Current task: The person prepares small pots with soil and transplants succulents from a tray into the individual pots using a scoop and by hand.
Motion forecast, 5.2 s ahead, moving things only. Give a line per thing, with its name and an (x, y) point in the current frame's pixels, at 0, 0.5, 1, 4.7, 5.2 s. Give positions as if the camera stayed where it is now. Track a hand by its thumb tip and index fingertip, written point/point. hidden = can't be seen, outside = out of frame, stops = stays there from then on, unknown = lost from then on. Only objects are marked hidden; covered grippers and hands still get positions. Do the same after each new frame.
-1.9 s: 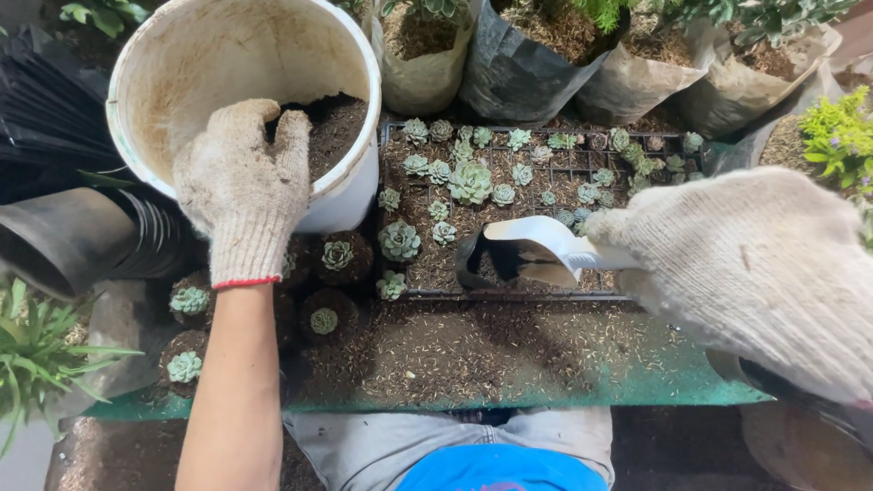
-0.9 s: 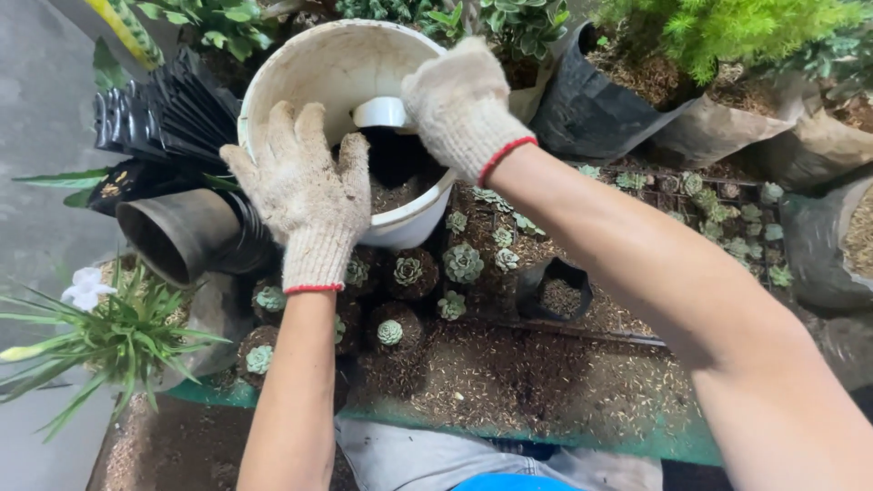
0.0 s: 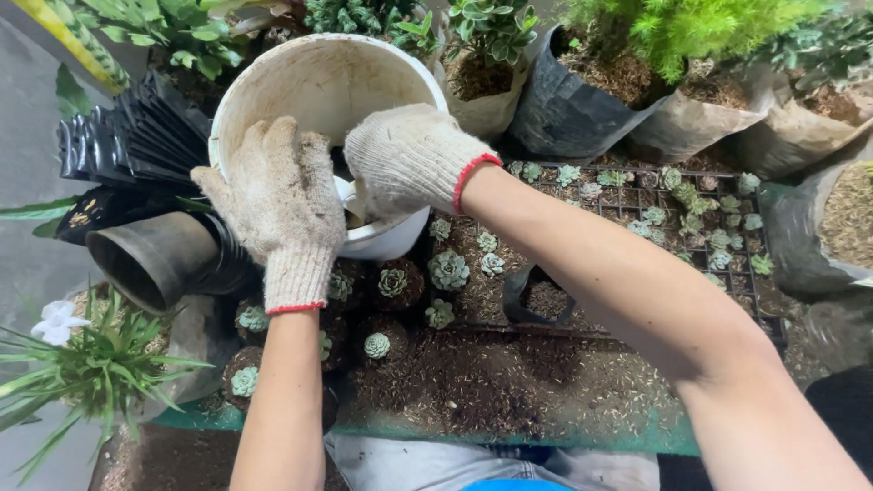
white plastic scoop: (346, 194) (348, 202) (365, 208) (425, 123) (355, 141)
left hand: (303, 136)/(302, 140) (187, 180)/(249, 126) (269, 150)/(253, 129) (277, 144)/(219, 143) (224, 167)/(250, 137)
right hand: (387, 178)/(401, 183) (361, 215)/(418, 217) (421, 230)/(429, 237) (510, 143)/(514, 123) (427, 154)/(424, 153)

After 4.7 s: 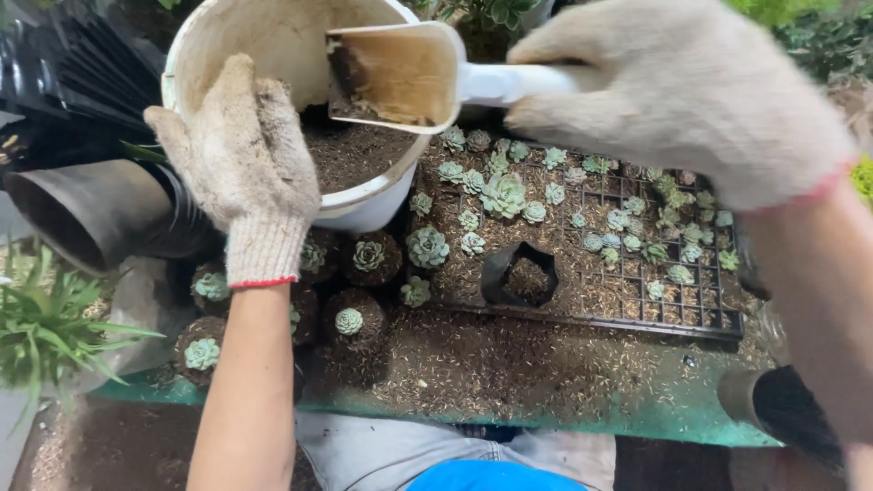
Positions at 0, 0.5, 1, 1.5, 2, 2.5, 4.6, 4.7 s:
white plastic scoop: (423, 79) (340, 102) (337, 153) (346, 156) (352, 151) (389, 153) (628, 274) (622, 272)
left hand: (254, 94)/(187, 87) (193, 113)/(223, 83) (295, 95)/(278, 76) (284, 94)/(241, 84) (284, 93)/(214, 88) (278, 93)/(267, 78) (250, 102)/(276, 131) (156, 115)/(232, 126)
right hand: (513, 108)/(517, 89) (418, 120)/(414, 119) (376, 131)/(388, 135) (369, 154)/(379, 148) (416, 175)/(404, 183) (479, 180)/(440, 163) (710, 298)/(692, 269) (701, 289)/(685, 265)

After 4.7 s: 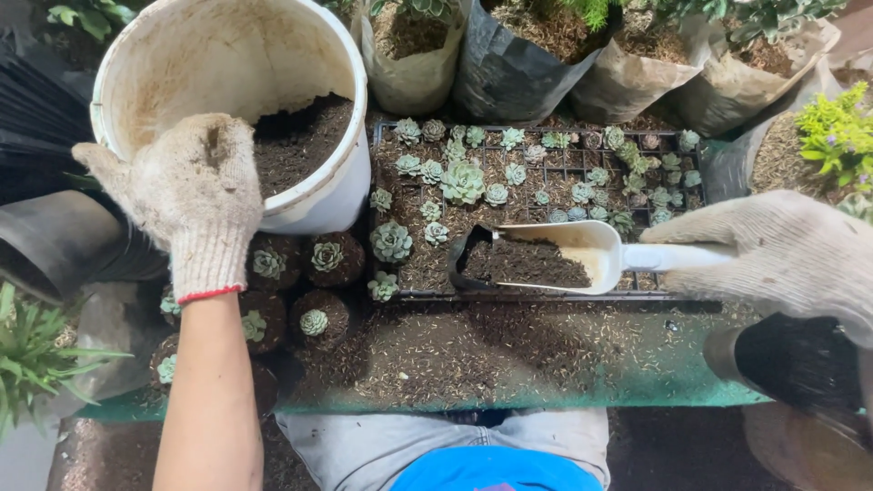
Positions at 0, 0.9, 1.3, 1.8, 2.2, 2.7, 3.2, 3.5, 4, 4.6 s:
white plastic scoop: (589, 256) (576, 242) (574, 167) (306, 101) (313, 153) (326, 137) stops
small black plastic bag pot: (479, 261) (479, 261) (479, 261) (479, 261) (479, 261) (479, 261) (498, 259) (503, 258) stops
left hand: (77, 156)/(162, 157) (199, 121)/(174, 119) (232, 118)/(170, 118) (230, 115)/(210, 106) (241, 118)/(145, 113) (457, 269)/(408, 221) (483, 250)/(479, 222) (489, 242)/(491, 222) (482, 241)/(490, 224) (489, 239)/(494, 219)
right hand: (655, 269)/(641, 244) (666, 260)/(651, 225) (656, 209)/(636, 137) (323, 101)/(327, 76) (320, 142)/(306, 115) (501, 247)/(504, 209) (497, 255)/(494, 226) (503, 245)/(500, 224) (491, 243)/(492, 225) (500, 234)/(497, 219)

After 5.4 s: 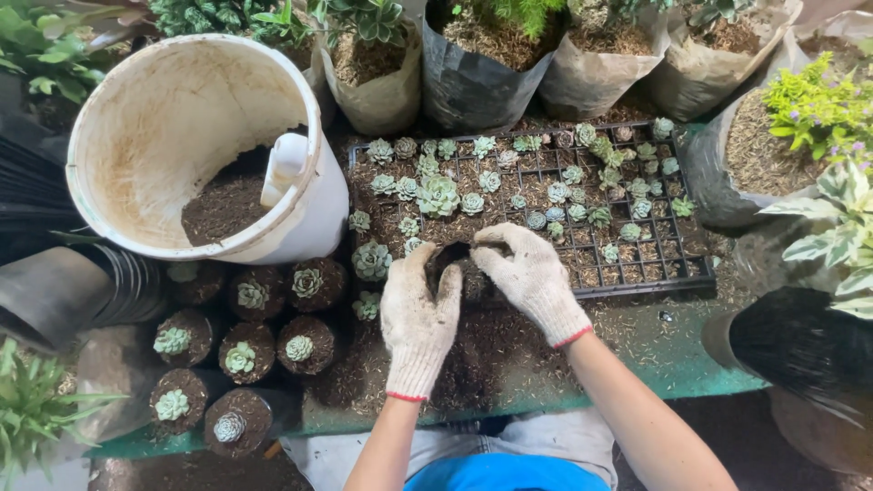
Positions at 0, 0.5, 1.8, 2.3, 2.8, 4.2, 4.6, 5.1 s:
left hand: (446, 264)/(434, 242) (444, 251)/(452, 232) (449, 259)/(428, 238) (445, 253)/(438, 245) (446, 252)/(442, 239) (440, 273)/(437, 260) (439, 266)/(446, 255) (440, 268)/(443, 256)
right hand: (475, 252)/(473, 235) (479, 288)/(483, 274) (476, 255)/(478, 245) (447, 249)/(446, 235) (464, 254)/(467, 247) (464, 263)/(462, 257) (446, 262)/(447, 247) (453, 266)/(453, 255)

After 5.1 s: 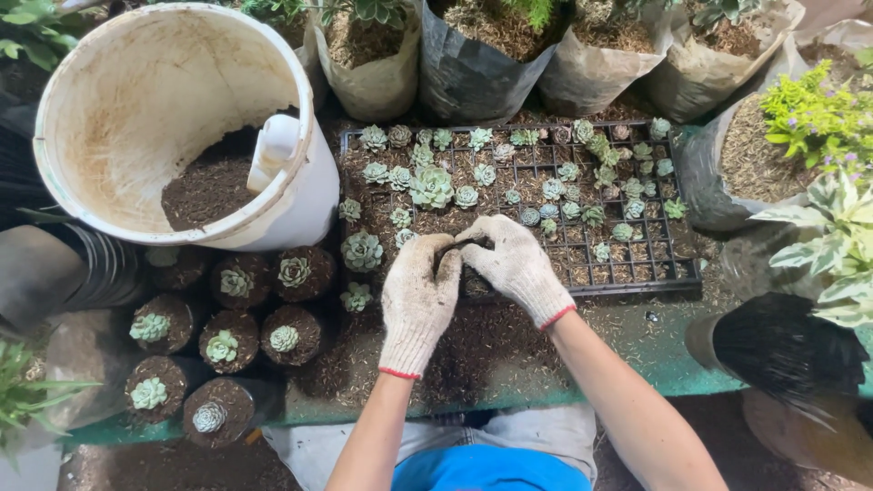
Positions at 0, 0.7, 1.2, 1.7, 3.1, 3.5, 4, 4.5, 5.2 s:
white plastic scoop: (273, 153) (273, 153) (273, 153) (273, 153) (273, 153) (273, 153) (247, 178) (215, 139) (201, 184)
left hand: (449, 253)/(453, 241) (448, 262)/(444, 237) (440, 262)/(449, 237) (459, 275)/(441, 236) (489, 318)/(440, 248) (438, 297)/(402, 253) (97, 163)/(131, 145) (146, 135)/(145, 115) (129, 125)/(130, 110)
right hand: (463, 251)/(462, 240) (454, 252)/(454, 236) (451, 254)/(452, 237) (468, 268)/(466, 237) (466, 273)/(459, 242) (438, 198)/(441, 207) (246, 175)/(286, 160) (243, 129)/(254, 138) (208, 168)/(222, 171)

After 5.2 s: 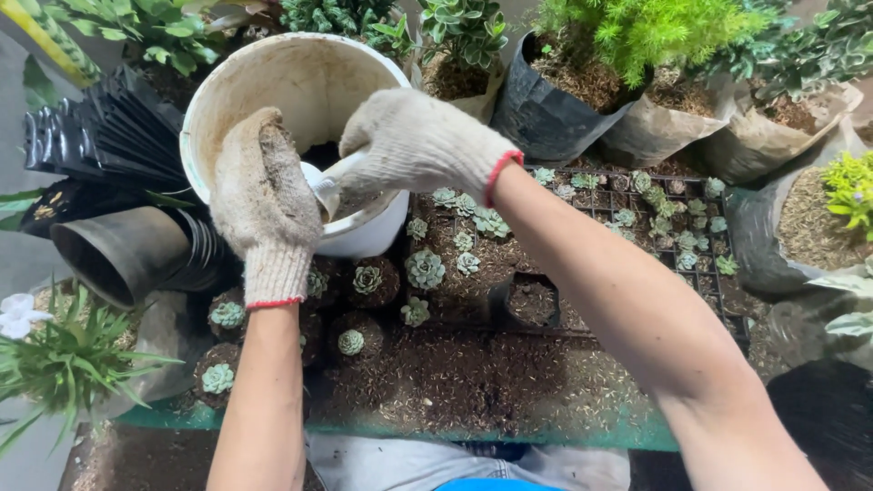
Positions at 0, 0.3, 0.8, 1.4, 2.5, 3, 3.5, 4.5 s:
white plastic scoop: (325, 188) (337, 185) (381, 194) (441, 207) (619, 306) (628, 281) (639, 251) (444, 146)
small black plastic bag pot: (529, 301) (529, 301) (529, 301) (529, 301) (546, 315) stops
left hand: (271, 130)/(268, 117) (272, 131)/(264, 103) (259, 105)/(248, 94) (304, 132)/(284, 127) (518, 302)/(515, 274) (541, 307)/(527, 269) (565, 341)/(552, 300) (563, 364)/(518, 304)
right hand: (342, 175)/(346, 180) (390, 174)/(395, 184) (473, 214)/(453, 196) (543, 231)/(521, 218) (733, 317)/(707, 292) unknown

